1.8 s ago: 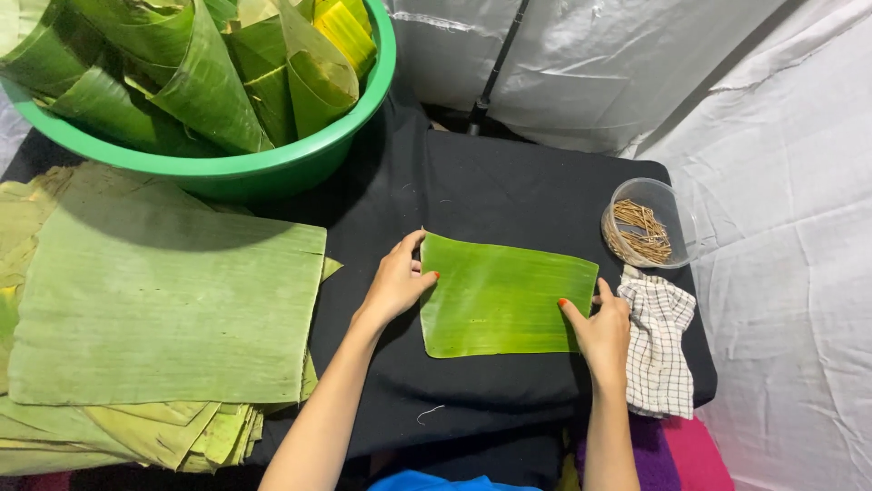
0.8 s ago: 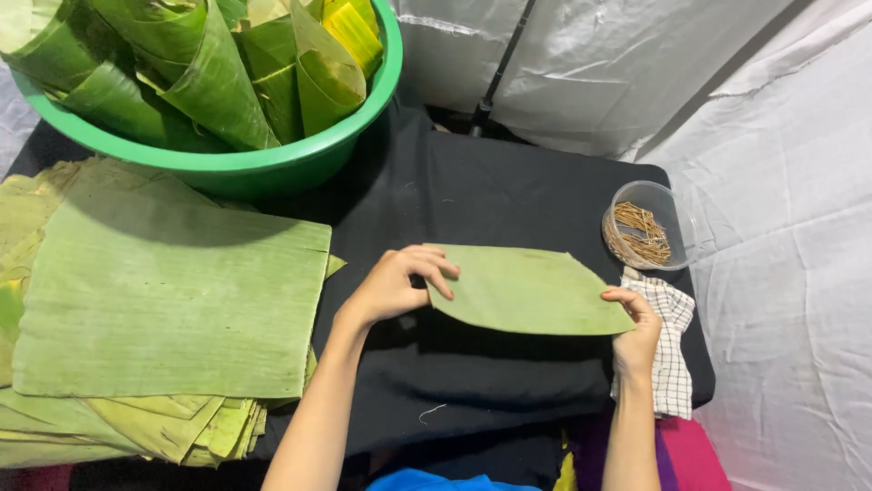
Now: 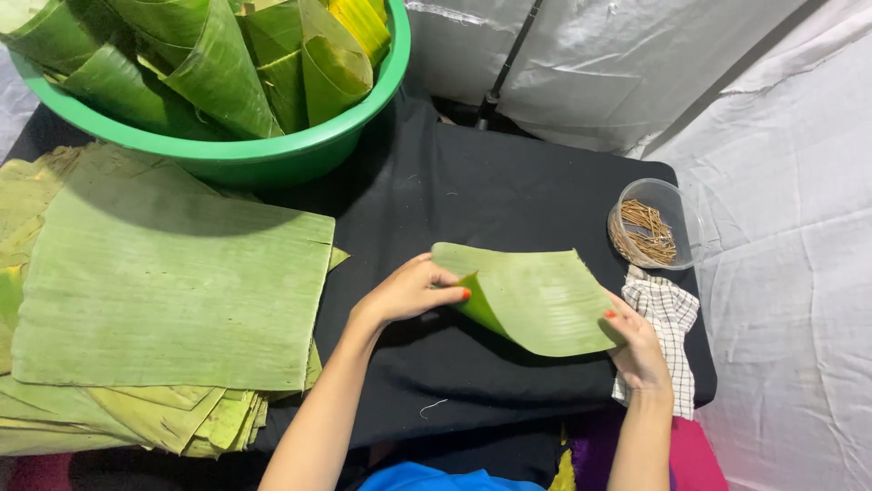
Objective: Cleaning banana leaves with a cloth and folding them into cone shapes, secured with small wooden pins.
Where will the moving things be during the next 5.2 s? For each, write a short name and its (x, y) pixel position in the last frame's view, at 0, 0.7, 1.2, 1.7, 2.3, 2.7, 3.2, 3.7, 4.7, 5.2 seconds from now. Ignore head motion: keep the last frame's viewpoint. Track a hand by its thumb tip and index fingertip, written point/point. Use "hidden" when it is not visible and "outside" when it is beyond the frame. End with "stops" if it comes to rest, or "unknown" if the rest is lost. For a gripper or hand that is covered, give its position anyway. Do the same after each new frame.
small glossy banana leaf: (531, 300) (493, 280) (494, 291) (512, 291) (496, 293) (517, 300) (497, 295) (512, 290) (514, 281) (505, 282)
left hand: (463, 295)/(460, 300) (462, 256)/(445, 282) (483, 281)/(487, 287) (484, 287)/(498, 275) (474, 276)/(480, 283) (487, 301)/(488, 281) (486, 277)/(479, 283) (503, 301)/(493, 304) (506, 339)/(491, 314) (494, 316)/(492, 305)
right hand: (616, 310)/(602, 290) (500, 357)/(490, 319) (480, 338)/(520, 258) (491, 319)/(526, 259) (485, 318)/(514, 264) (490, 330)/(516, 273) (492, 387)/(517, 259) (481, 325)/(510, 275) (498, 295)/(509, 284) (498, 325)/(516, 279)

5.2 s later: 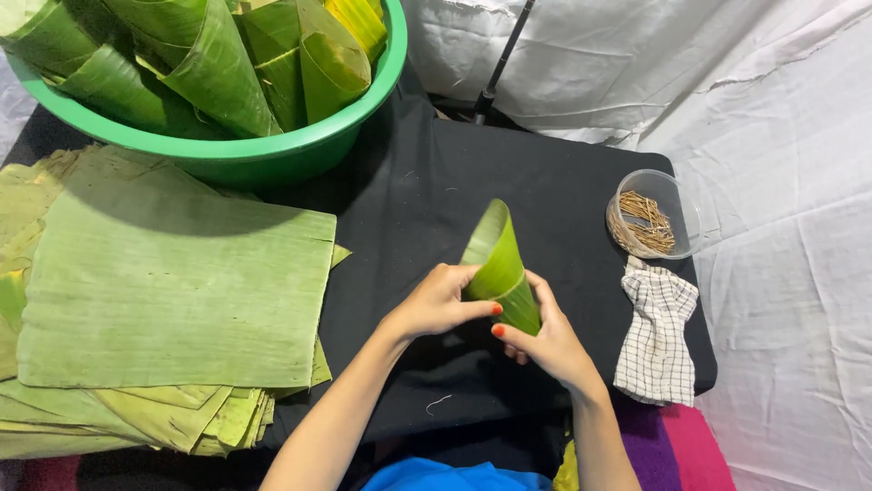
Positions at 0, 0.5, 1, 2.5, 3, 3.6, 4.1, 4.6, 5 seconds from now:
small glossy banana leaf: (504, 277) (498, 268) (486, 261) (617, 218) (615, 214) (614, 214) (599, 216) (522, 254) (480, 262)
small wooden pin: hidden hidden hidden hidden hidden hidden (635, 218) (545, 281) (500, 295)
left hand: (495, 311)/(493, 301) (494, 305)/(493, 289) (475, 284)/(476, 270) (609, 231)/(614, 217) (607, 227)/(611, 216) (607, 227)/(610, 216) (597, 234)/(594, 225) (527, 285)/(521, 273) (482, 297)/(478, 289)
right hand: (499, 321)/(515, 275) (489, 322)/(510, 294) (542, 316)/(540, 285) (666, 212)/(659, 204) (640, 204)/(640, 203) (654, 196)/(650, 184) (647, 225)/(651, 221) (569, 291)/(582, 295) (506, 304)/(515, 314)

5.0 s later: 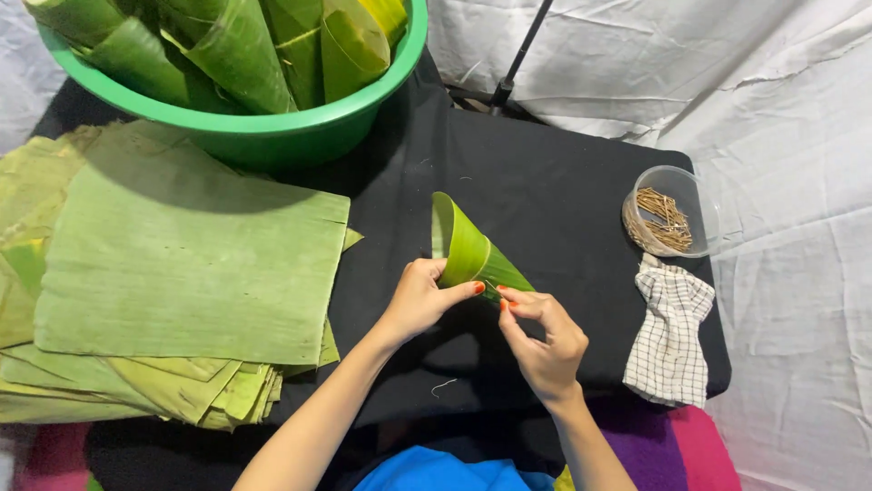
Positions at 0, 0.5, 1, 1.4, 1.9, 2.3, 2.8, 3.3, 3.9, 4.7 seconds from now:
left hand: (477, 291)/(474, 283) (474, 289)/(470, 281) (472, 287)/(466, 283) (470, 291)/(467, 277) (472, 292)/(469, 272) (471, 291)/(470, 273) (473, 295)/(471, 281) (471, 298)/(460, 300) (473, 295)/(458, 295) (468, 297)/(473, 282)
right hand: (499, 299)/(508, 310) (493, 294)/(494, 308) (496, 292)/(494, 290) (504, 292)/(499, 289) (496, 290)/(500, 289) (489, 294)/(490, 299) (493, 291)/(497, 288) (501, 278)/(501, 275) (504, 263)/(499, 274) (494, 275)/(492, 283)

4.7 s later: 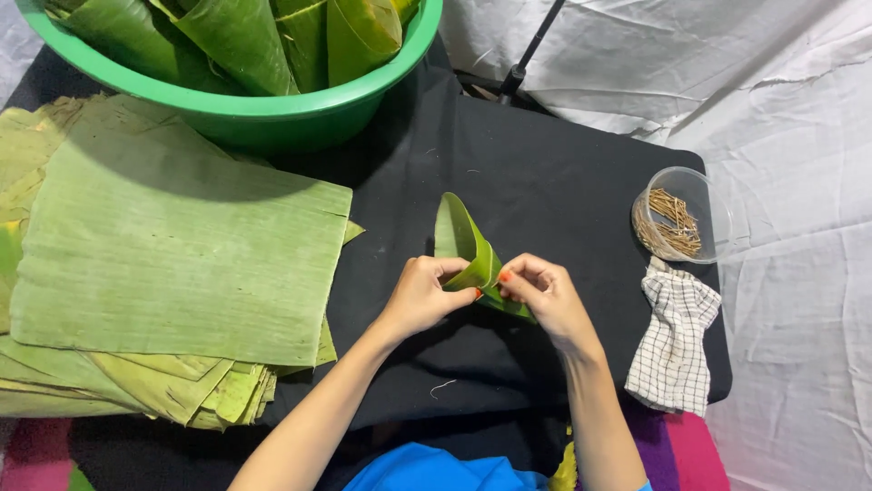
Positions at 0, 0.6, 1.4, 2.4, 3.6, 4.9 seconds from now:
small glossy banana leaf: (480, 262) (476, 259) (478, 262) (489, 258) (497, 250) (493, 244)
small wooden pin: (493, 285) (485, 289) (489, 286) (480, 272) hidden (509, 248)
left hand: (471, 296)/(477, 281) (475, 296)/(480, 276) (477, 296)/(481, 277) (472, 250)/(473, 245) (465, 248)/(463, 238) (467, 264)/(476, 253)
right hand: (499, 274)/(497, 283) (497, 279)/(495, 282) (509, 272)/(504, 272) (538, 288)/(533, 270) (549, 291)/(556, 276) (545, 277)/(547, 264)

